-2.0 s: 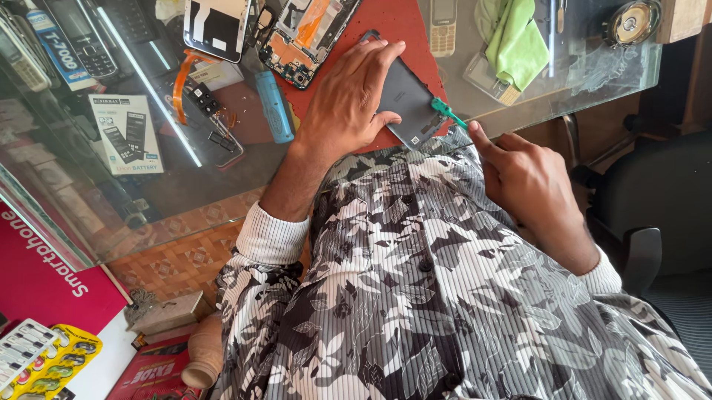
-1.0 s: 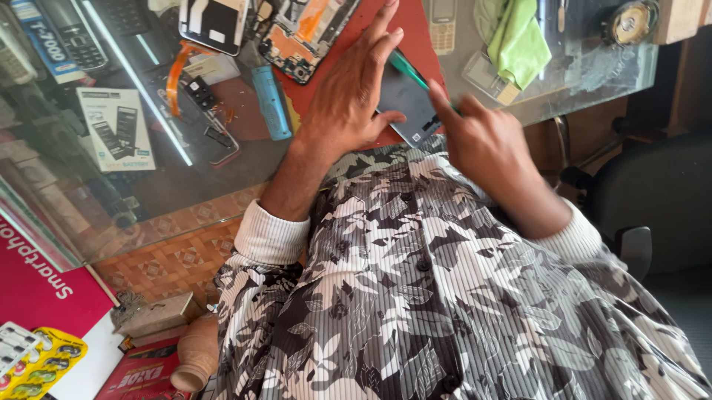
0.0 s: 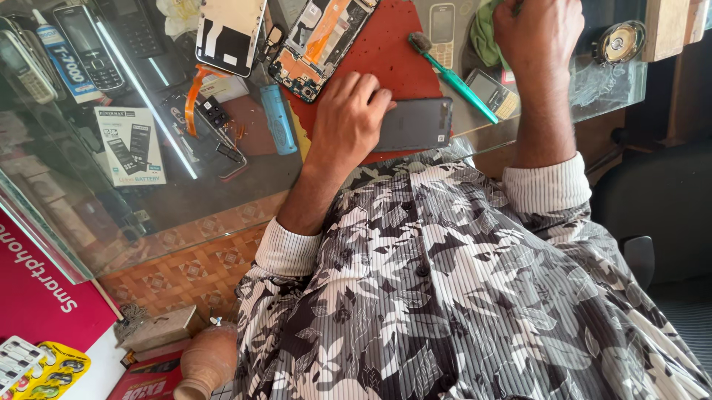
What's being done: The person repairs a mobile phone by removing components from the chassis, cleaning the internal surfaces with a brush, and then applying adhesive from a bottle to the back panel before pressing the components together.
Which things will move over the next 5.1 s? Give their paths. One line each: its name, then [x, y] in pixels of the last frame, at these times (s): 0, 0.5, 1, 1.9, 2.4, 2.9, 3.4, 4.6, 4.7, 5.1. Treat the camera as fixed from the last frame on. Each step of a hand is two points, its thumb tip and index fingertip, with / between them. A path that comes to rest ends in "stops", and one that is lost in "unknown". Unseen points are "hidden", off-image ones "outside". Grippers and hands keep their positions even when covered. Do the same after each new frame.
dark gray phone panel: [403, 124] [404, 114] [403, 113] [409, 97] stops
left hand: [392, 106]/[382, 101] [379, 104]/[368, 102] [375, 117]/[368, 113] stops
right hand: [518, 8]/[521, 8] [508, 14]/[510, 10] [497, 26]/[496, 25] [397, 122]/[405, 120] [394, 129]/[399, 124] stops

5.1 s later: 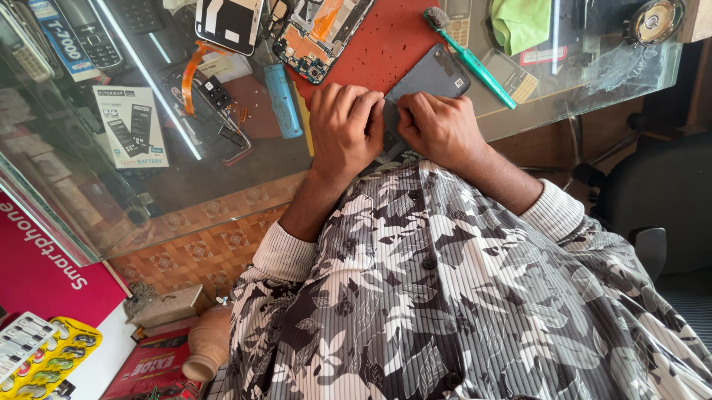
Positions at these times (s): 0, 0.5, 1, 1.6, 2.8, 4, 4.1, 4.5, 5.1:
dark gray phone panel: [415, 84] [417, 83] [408, 95] [408, 95] [408, 95] [403, 89] [399, 88] [393, 91] [394, 91]
green toothbrush: [471, 60] [471, 60] [471, 60] [471, 60] [471, 60] [464, 55] [460, 55] [475, 40] [475, 40]
small thin metal blade: [393, 101] [396, 99] [413, 87] [411, 87] [411, 85] hidden hidden hidden hidden
left hand: [381, 99]/[378, 97] [382, 100]/[378, 98] [381, 101]/[379, 98] [394, 109]/[399, 80] [395, 110]/[400, 81] [376, 115]/[390, 85] [405, 115]/[401, 80] [401, 125]/[408, 96] [400, 123]/[406, 97]
right hand: [402, 115]/[406, 109] [405, 110]/[408, 105] [417, 98]/[423, 95] [416, 97]/[423, 94] [417, 96]/[424, 93] [469, 75]/[470, 68] [460, 77]/[464, 72] [448, 79]/[447, 71] [450, 81]/[447, 76]

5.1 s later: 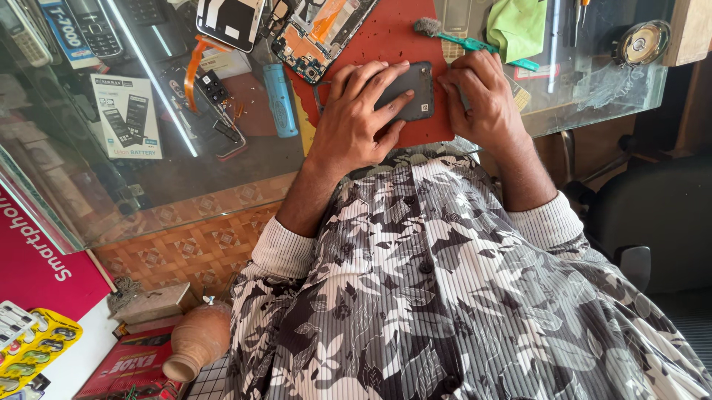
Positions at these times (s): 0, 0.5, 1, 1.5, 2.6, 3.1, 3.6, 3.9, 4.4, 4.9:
dark gray phone panel: [394, 92] [393, 93] [391, 92] [391, 92] [393, 95] [394, 92] [394, 91] [395, 92] [400, 94] [414, 98]
left hand: [399, 124]/[406, 98] [400, 124]/[407, 99] [399, 124]/[405, 99] [399, 123]/[406, 98] [400, 125]/[407, 100] [401, 126]/[408, 100] [401, 125]/[408, 100] [401, 126]/[407, 100] [400, 126]/[407, 100] [417, 124]/[425, 99]

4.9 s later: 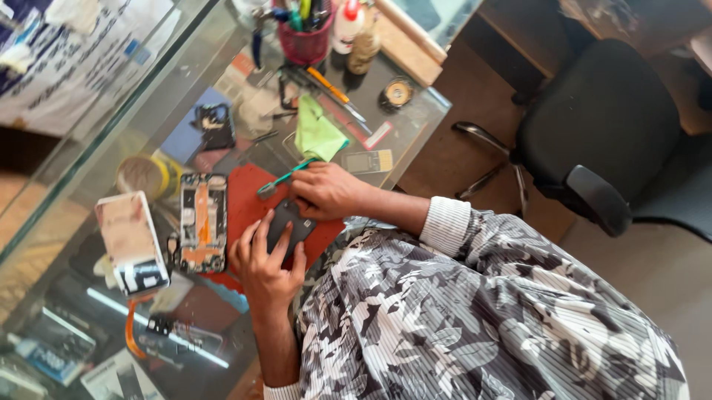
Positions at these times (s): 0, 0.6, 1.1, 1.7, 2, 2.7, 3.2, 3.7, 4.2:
dark gray phone panel: [283, 231] [281, 229] [278, 229] [262, 235] [265, 237] [261, 233] [262, 230] [268, 238] [267, 233]
left hand: [298, 244]/[290, 226] [300, 241]/[291, 224] [293, 243]/[284, 225] [286, 248]/[274, 230] stops
right hand: [300, 203]/[299, 196] [294, 199]/[295, 190] [293, 202]/[294, 194] [288, 201]/[288, 197] [288, 201]/[286, 197] stops

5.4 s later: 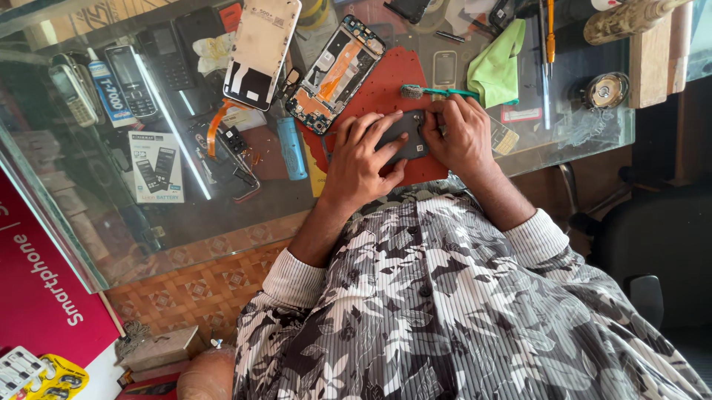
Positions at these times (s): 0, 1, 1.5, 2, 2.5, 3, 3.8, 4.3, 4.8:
right hand: [430, 114]/[435, 111] [430, 113]/[434, 113] [432, 113]/[437, 113] [441, 152]/[440, 147] [445, 146]/[439, 142] [447, 142]/[441, 139] [448, 143]/[440, 139] [450, 137]/[442, 134] [449, 136]/[440, 130]

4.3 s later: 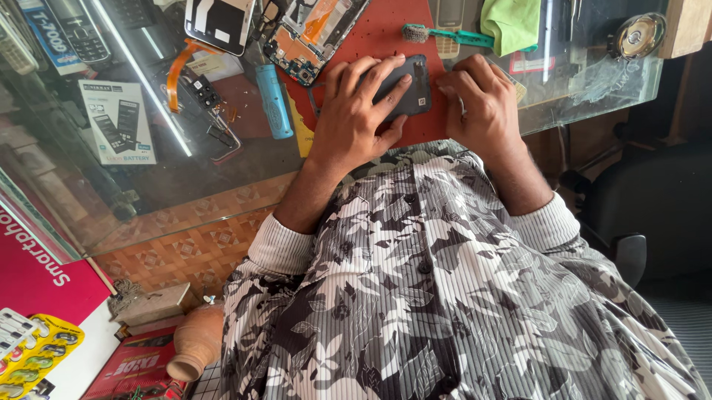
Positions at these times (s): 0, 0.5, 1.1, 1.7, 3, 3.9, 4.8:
right hand: [453, 89]/[445, 85] [452, 88]/[442, 81] [453, 92]/[446, 88] [451, 97]/[443, 90] [449, 106]/[442, 100] [448, 79]/[442, 75] [449, 88]/[438, 79]

